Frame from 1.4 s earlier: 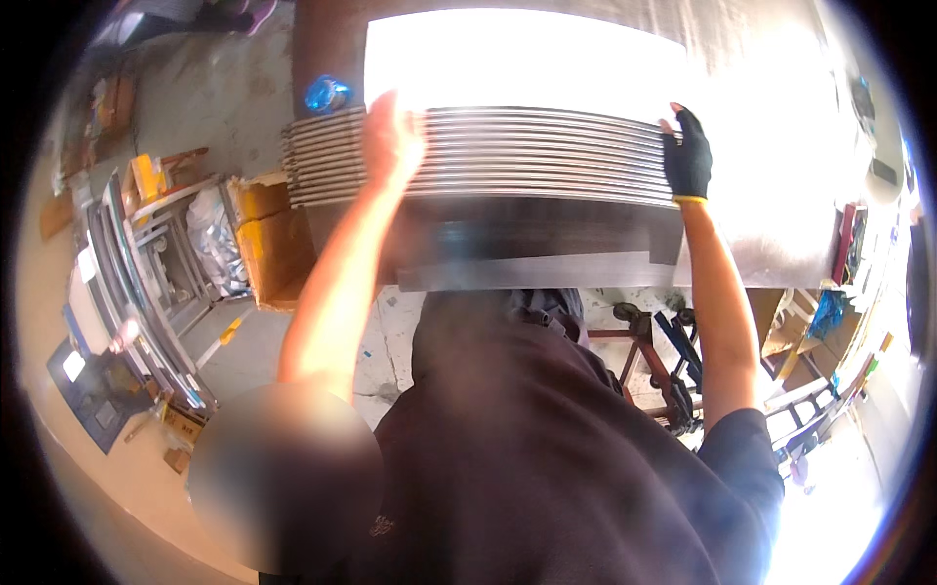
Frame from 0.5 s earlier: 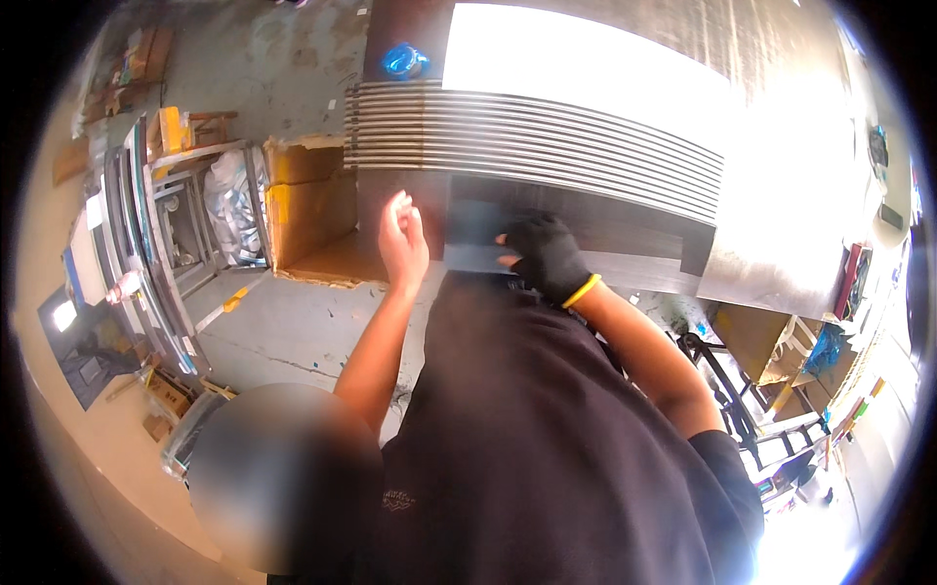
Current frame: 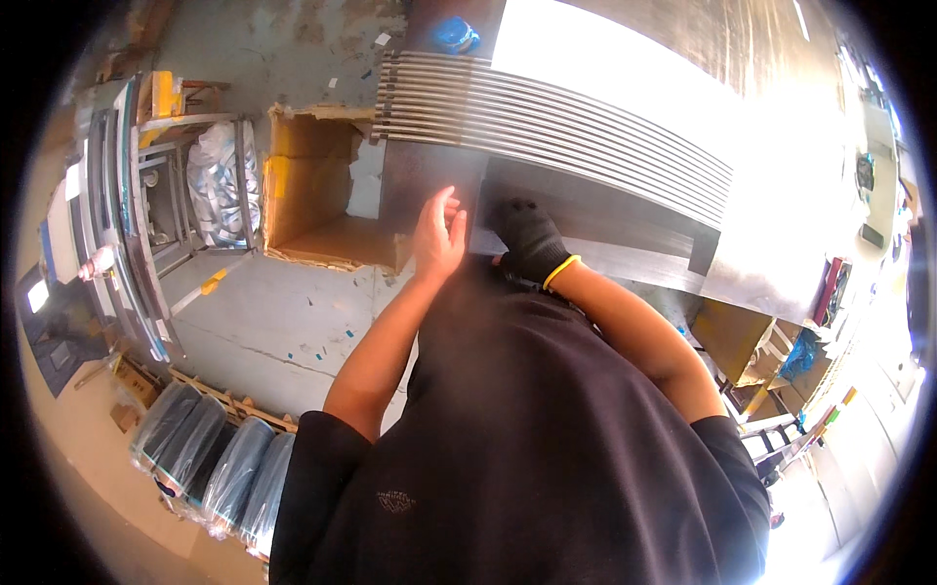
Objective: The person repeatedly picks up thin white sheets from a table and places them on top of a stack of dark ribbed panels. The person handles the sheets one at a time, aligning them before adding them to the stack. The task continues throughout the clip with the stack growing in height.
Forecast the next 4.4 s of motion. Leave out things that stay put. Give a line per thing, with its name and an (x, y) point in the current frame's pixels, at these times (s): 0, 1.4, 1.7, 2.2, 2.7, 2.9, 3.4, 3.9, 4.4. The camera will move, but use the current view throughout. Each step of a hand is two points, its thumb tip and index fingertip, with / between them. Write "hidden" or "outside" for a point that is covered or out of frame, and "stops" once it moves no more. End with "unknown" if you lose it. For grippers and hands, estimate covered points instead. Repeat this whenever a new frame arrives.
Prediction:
thin white sheet with dark back: (608, 224) (609, 222) (613, 217) (775, 248) (813, 315) (794, 319) (775, 326) (638, 262) (589, 226)
left hand: (461, 213)/(452, 189) (481, 238)/(480, 219) (484, 235)/(491, 210) (491, 233)/(494, 204) (476, 175)/(453, 132) (477, 166)/(455, 123) (495, 149)/(473, 106) (594, 252)/(596, 243) (484, 173)/(480, 169)
right hand: (499, 257)/(496, 224) (515, 223)/(524, 223) (535, 215)/(549, 219) (831, 286)/(831, 282) (879, 390)/(878, 394) (864, 378)/(867, 391) (864, 405)/(866, 382) (672, 288)/(693, 267) (704, 300)/(709, 289)

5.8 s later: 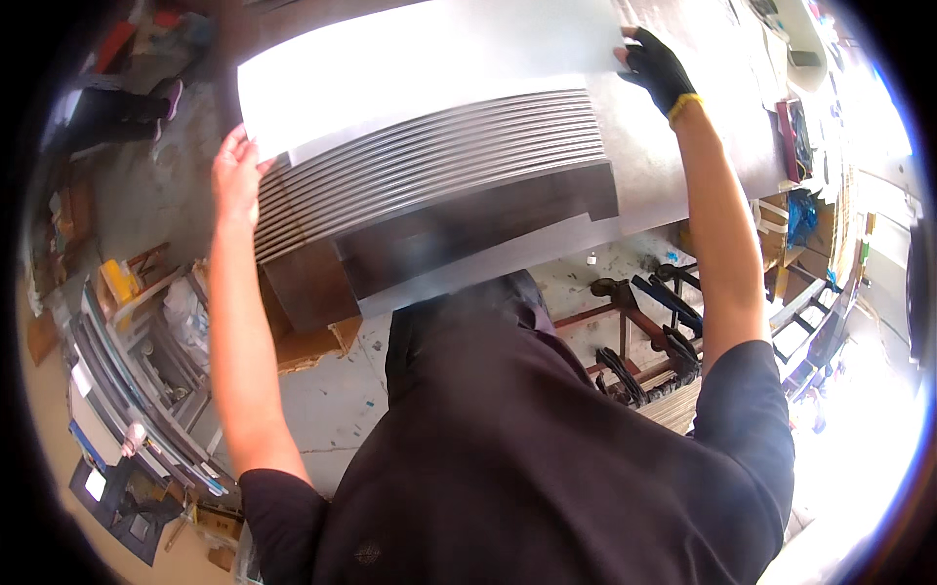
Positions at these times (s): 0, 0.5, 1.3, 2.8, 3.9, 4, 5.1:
thin white sheet with dark back: (432, 61) (434, 80) (434, 88) (434, 86) (427, 92) (428, 92) (425, 69)
left hand: (260, 138)/(258, 126) (277, 151)/(274, 151) (274, 159)/(271, 159) (288, 158)/(285, 161) (293, 161)/(285, 161) (293, 163)/(282, 162) (369, 158)/(357, 141)
right hand: (619, 50)/(618, 38) (582, 73)/(589, 77) (575, 78)/(587, 86) (581, 80)/(590, 84) (586, 84)/(594, 87) (585, 84)/(593, 86) (475, 136)/(472, 97)

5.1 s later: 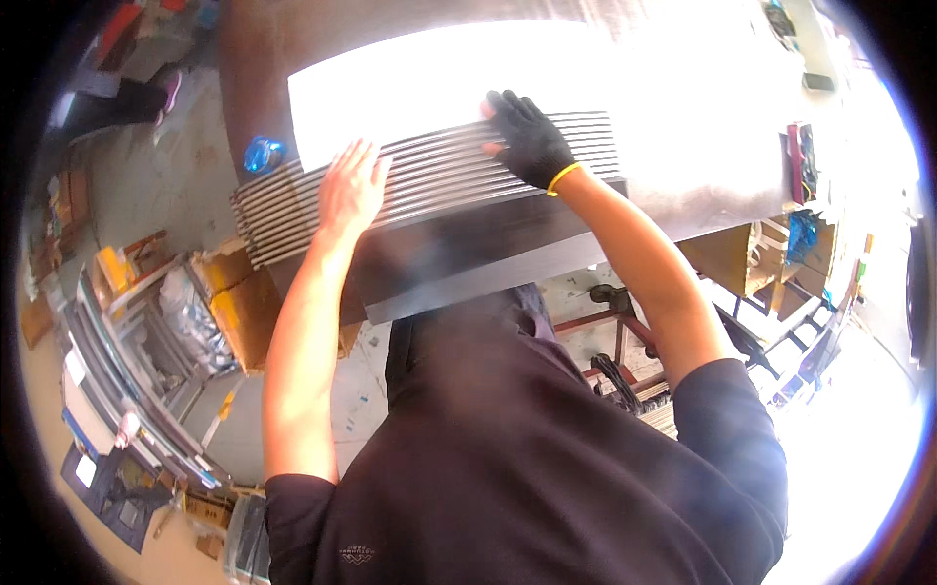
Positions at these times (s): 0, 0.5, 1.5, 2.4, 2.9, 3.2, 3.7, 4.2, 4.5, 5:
thin white sheet with dark back: (490, 246) (490, 246) (490, 246) (487, 235) (490, 232) (489, 229) (750, 195) (619, 276) (520, 280) (504, 253)
left hand: (380, 163)/(368, 144) (343, 169)/(322, 155) (365, 292)/(341, 268) (357, 292)/(335, 275) (380, 304)/(375, 289) (381, 302)/(382, 279) (384, 298)/(381, 276) (425, 330)/(386, 270) (436, 311)/(434, 298) (357, 304)/(353, 299)
right hand: (491, 145)/(491, 104) (592, 121)/(606, 95) (411, 310)/(399, 278) (408, 299)/(405, 287) (410, 291)/(415, 283) (428, 279)/(433, 276) (822, 249)/(836, 246) (647, 324)/(665, 307) (554, 296)/(566, 268) (654, 248)/(652, 237)

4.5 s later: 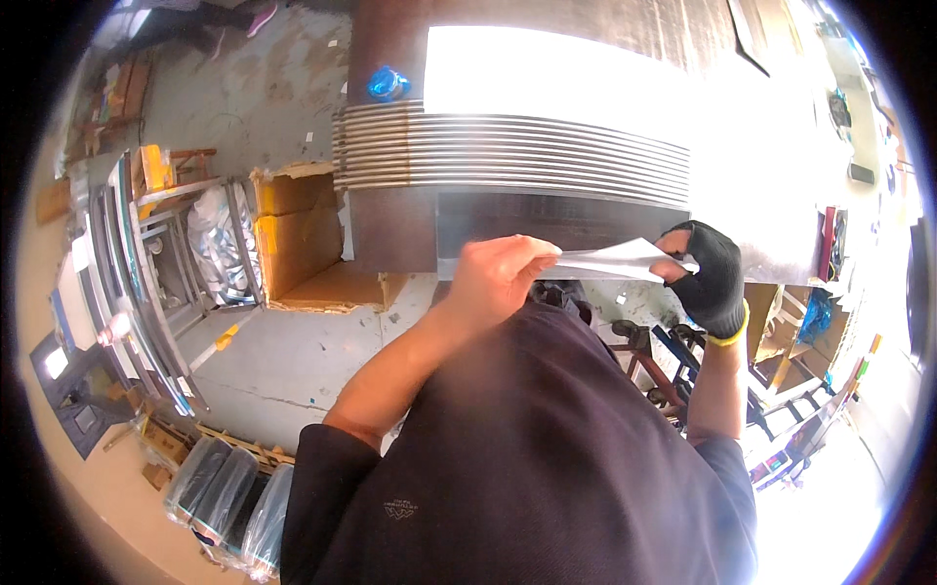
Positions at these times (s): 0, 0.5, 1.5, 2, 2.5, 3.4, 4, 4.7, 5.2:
thin white sheet with dark back: (608, 260) (585, 242) (594, 193) (611, 169) (581, 78) (569, 100) (567, 100) (561, 95) (559, 97)
left hand: (546, 257)/(551, 244) (460, 237)/(457, 231) (470, 212)/(471, 205) (478, 197)/(467, 180) (411, 83)/(403, 75) (394, 115)/(390, 114) (397, 113)/(392, 111) (413, 112)/(406, 112) (412, 115)/(407, 116)
right hand: (651, 268)/(666, 246) (702, 278)/(702, 268) (734, 250)/(731, 239) (750, 236)/(750, 237) (708, 124)/(709, 123) (675, 145)/(679, 149) (678, 149)/(684, 152) (684, 146)/(687, 149) (685, 146)/(687, 149)

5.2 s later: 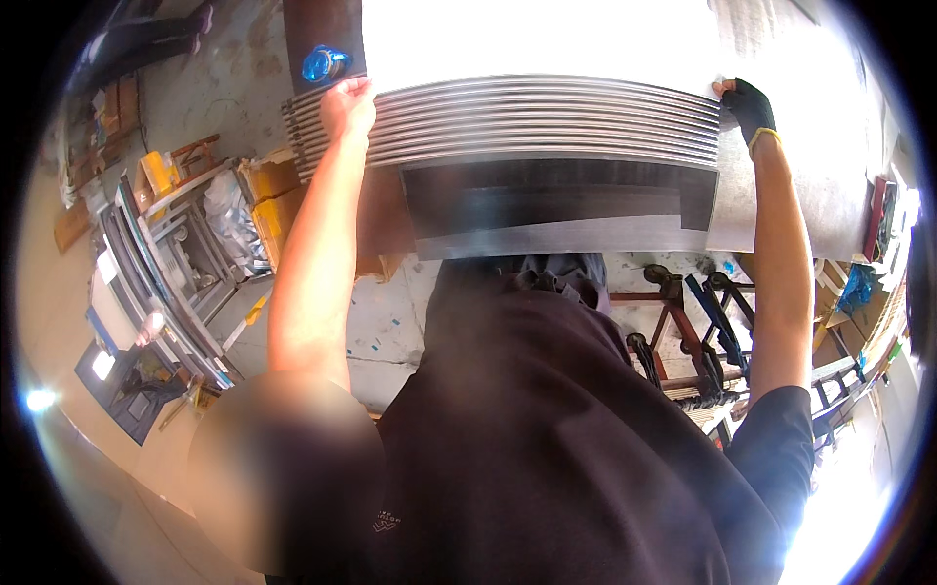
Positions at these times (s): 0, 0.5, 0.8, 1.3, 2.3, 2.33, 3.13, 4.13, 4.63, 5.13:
thin white sheet with dark back: (542, 34) (543, 35) (543, 37) (551, 26) (542, 15) stops
thin white sheet with dark back: (559, 202) (559, 202) (559, 202) (559, 202) (559, 202) (559, 202) (559, 202) (553, 189) (823, 214) (547, 245)
left hand: (373, 82)/(369, 83) (373, 82)/(368, 84) (370, 84)/(365, 86) (374, 84)/(351, 88) (415, 208)/(406, 197) (416, 208)/(407, 197) (410, 204)/(406, 195) (434, 235)/(431, 207) (436, 234)/(430, 202) (454, 249)/(457, 240)
right hand: (713, 85)/(717, 89) (713, 86)/(717, 90) (712, 83)/(716, 86) (709, 86)/(722, 95) (474, 253)/(465, 219) (474, 254)/(465, 219) (473, 254)/(470, 227) (502, 218)/(507, 210) (864, 347)/(864, 346) (604, 304)/(622, 306)

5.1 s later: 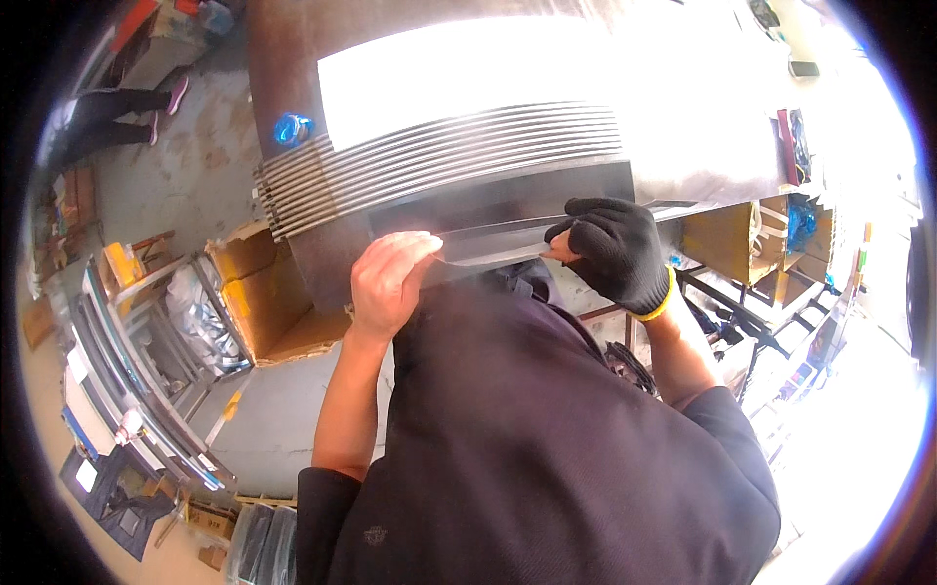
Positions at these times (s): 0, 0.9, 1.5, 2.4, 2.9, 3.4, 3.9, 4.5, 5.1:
thin white sheet with dark back: (505, 238) (515, 200) (497, 207) (468, 45) (468, 78) (462, 88) stops
left hand: (431, 252)/(433, 240) (357, 240)/(358, 238) (336, 246)/(338, 245) (313, 103)/(310, 100) (322, 151)/(317, 149) (317, 162)/(315, 161) stops
right hand: (564, 252)/(578, 244) (669, 187)/(670, 182) (642, 209)/(639, 197) (628, 53)/(628, 56) (607, 91)/(610, 94) stops

